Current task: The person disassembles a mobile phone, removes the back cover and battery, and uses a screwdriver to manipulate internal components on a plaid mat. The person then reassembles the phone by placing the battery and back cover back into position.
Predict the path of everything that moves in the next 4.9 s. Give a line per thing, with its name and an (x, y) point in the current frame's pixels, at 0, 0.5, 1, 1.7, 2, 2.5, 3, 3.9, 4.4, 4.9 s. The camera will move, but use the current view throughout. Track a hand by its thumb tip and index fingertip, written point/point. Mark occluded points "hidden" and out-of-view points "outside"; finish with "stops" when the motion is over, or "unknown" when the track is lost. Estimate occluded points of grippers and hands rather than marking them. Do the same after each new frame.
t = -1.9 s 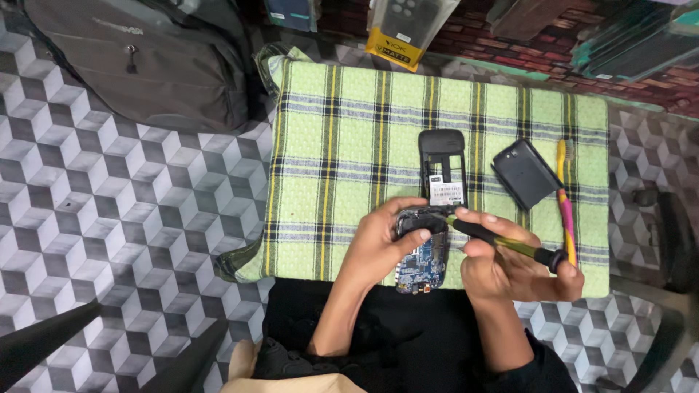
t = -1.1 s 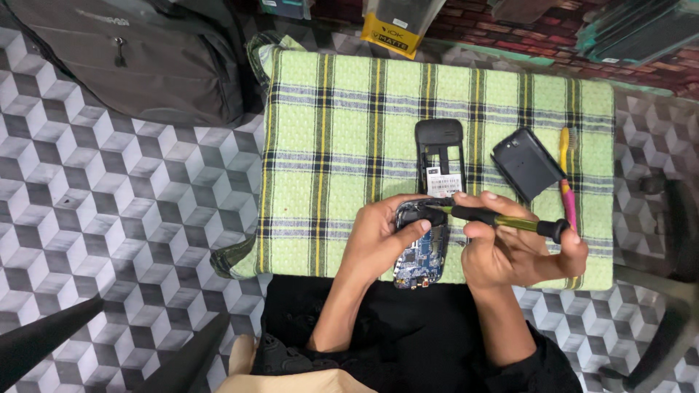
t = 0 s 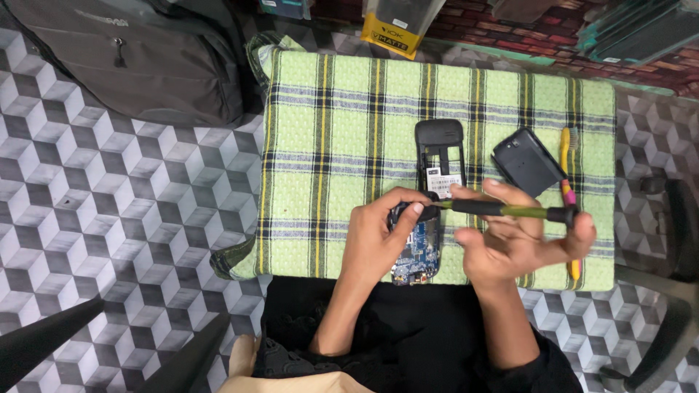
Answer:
black and green screwdriver: (507, 210) (496, 213) (491, 215) (489, 218) (496, 222) (507, 221) (497, 221) stops
left hand: (422, 203)/(429, 196) (429, 212)/(418, 177) (426, 213)/(419, 189) (430, 210)/(423, 186) (428, 212)/(423, 186) (421, 201)/(422, 201) (418, 199)/(419, 199) (426, 215)/(415, 179) (428, 216)/(424, 198) (430, 216)/(424, 189)
right hand: (462, 219)/(577, 222) (460, 211)/(562, 231) (458, 209)/(539, 218) (452, 213)/(534, 231) (461, 211)/(547, 238) (470, 211)/(575, 236) (462, 216)/(547, 233) (468, 215)/(552, 240) stops

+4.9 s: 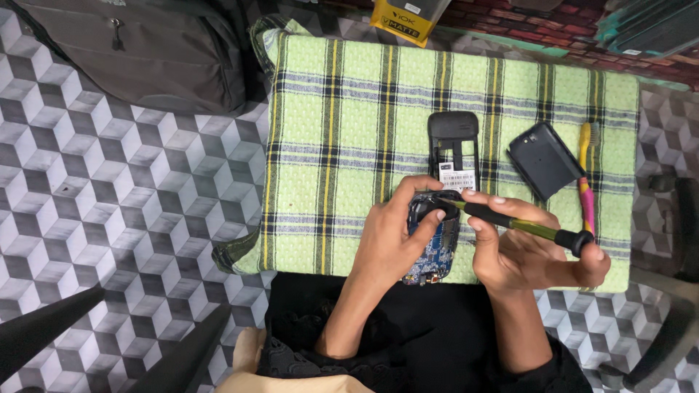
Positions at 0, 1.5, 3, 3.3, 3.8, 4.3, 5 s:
black and green screwdriver: (516, 223) (526, 231) (551, 238) (547, 237) (543, 237) (541, 239) (534, 236)
left hand: (441, 213)/(435, 185) (444, 204)/(442, 198) (452, 213)/(453, 206) (450, 213)/(453, 207) (450, 214)/(453, 206) (453, 221)/(444, 167) (453, 222)/(447, 172)
right hand: (480, 217)/(578, 248) (491, 219)/(600, 258) (509, 234)/(647, 268) (505, 233)/(639, 265) (505, 222)/(641, 265) (506, 223)/(635, 273) (499, 218)/(617, 259)

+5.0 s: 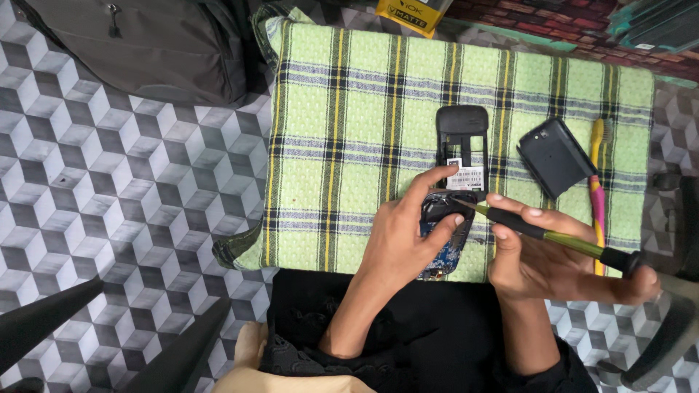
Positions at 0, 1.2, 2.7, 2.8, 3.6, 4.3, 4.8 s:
black and green screwdriver: (544, 234) (513, 235) (524, 232) (534, 229) (542, 223) (532, 232) (530, 246)
right hand: (507, 215)/(632, 260) (489, 229)/(578, 265) (495, 240)/(587, 260) (506, 236)/(604, 252) (532, 238)/(618, 247) (517, 238)/(601, 252) (521, 249)/(612, 269)

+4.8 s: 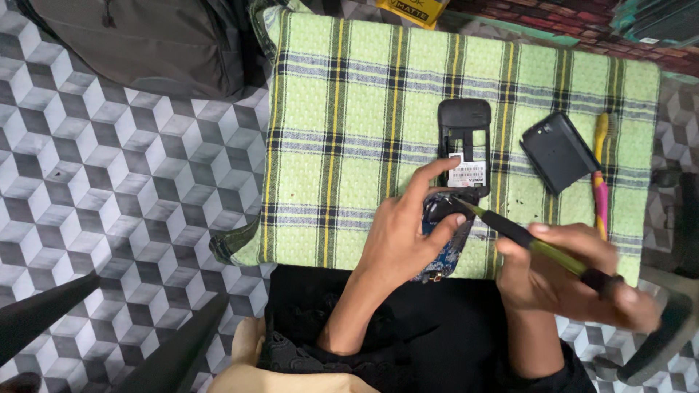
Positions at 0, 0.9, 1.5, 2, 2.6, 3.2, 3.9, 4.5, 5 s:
opened phone body with blue circuit board: (446, 238) (443, 238) (443, 237) (446, 241) (450, 232) (462, 229) (460, 229) (438, 226) (441, 230)
black and green screwdriver: (533, 242) (533, 227) (514, 237) (541, 246) (549, 260) (583, 286) (585, 250) (603, 195) (597, 195)
left hand: (461, 218)/(453, 157) (459, 220)/(451, 157) (458, 219)/(452, 157) (460, 225)/(455, 161) (468, 225)/(459, 163) (481, 238)/(483, 188) (475, 231)/(469, 174) (438, 191)/(422, 150) (451, 197)/(431, 155)
right hand: (523, 245)/(617, 267) (504, 228)/(595, 254) (486, 225)/(576, 256) (504, 236)/(608, 265) (496, 254)/(538, 238) (517, 271)/(560, 260) (554, 241)/(655, 278) (578, 195)/(680, 197) (571, 193)/(667, 192)

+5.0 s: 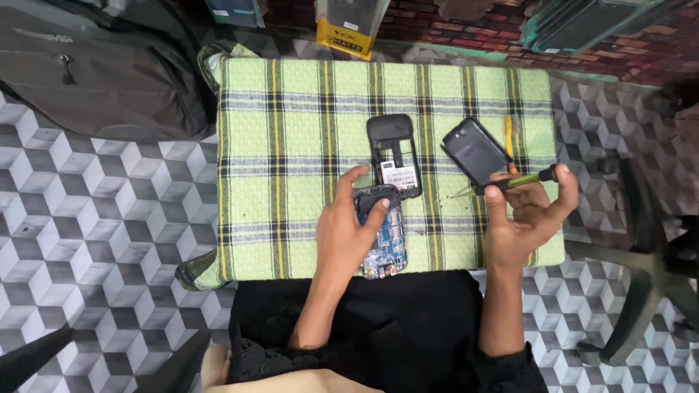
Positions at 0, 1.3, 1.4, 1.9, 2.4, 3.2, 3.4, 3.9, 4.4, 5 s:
opened phone body with blue circuit board: (381, 231) (385, 237) (386, 237) stops
black and green screwdriver: (508, 183) (462, 230) (465, 231) (471, 233) (471, 236) (475, 226) (471, 226) (457, 235) (462, 234) (454, 232)
left hand: (385, 201)/(363, 167) (398, 221)/(398, 211) (398, 220)/(399, 211) (398, 216)/(401, 214) (401, 218)/(405, 210) (400, 224)/(399, 200) stops
right hand: (489, 185)/(557, 173) (439, 229)/(519, 235) (442, 228)/(526, 234) (446, 228)/(536, 237) (448, 228)/(537, 245) (451, 218)/(530, 236) (448, 216)/(525, 236) (446, 234)/(498, 250) (443, 237)/(508, 244) (437, 229)/(494, 240)

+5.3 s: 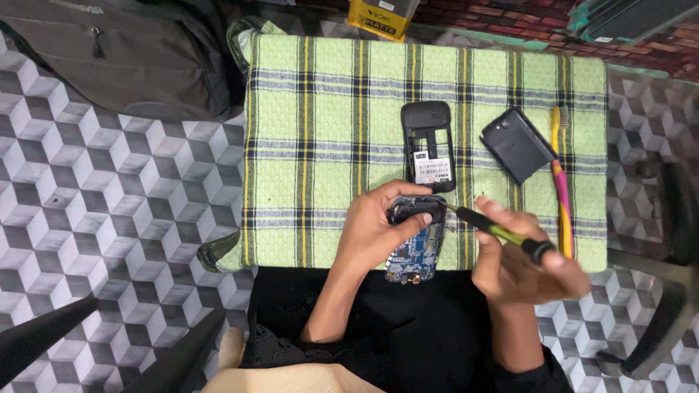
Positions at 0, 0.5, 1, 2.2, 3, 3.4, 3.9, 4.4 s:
black and green screwdriver: (496, 229) (493, 235) (490, 224) (503, 227) (508, 231) (553, 189) (544, 182) (548, 196)
right hand: (483, 228)/(541, 245) (469, 239)/(544, 257) (481, 223)/(541, 235) (491, 239)/(549, 242) (482, 216)/(565, 247) (541, 183)/(612, 192) (532, 180)/(596, 182) (535, 187)/(610, 202)

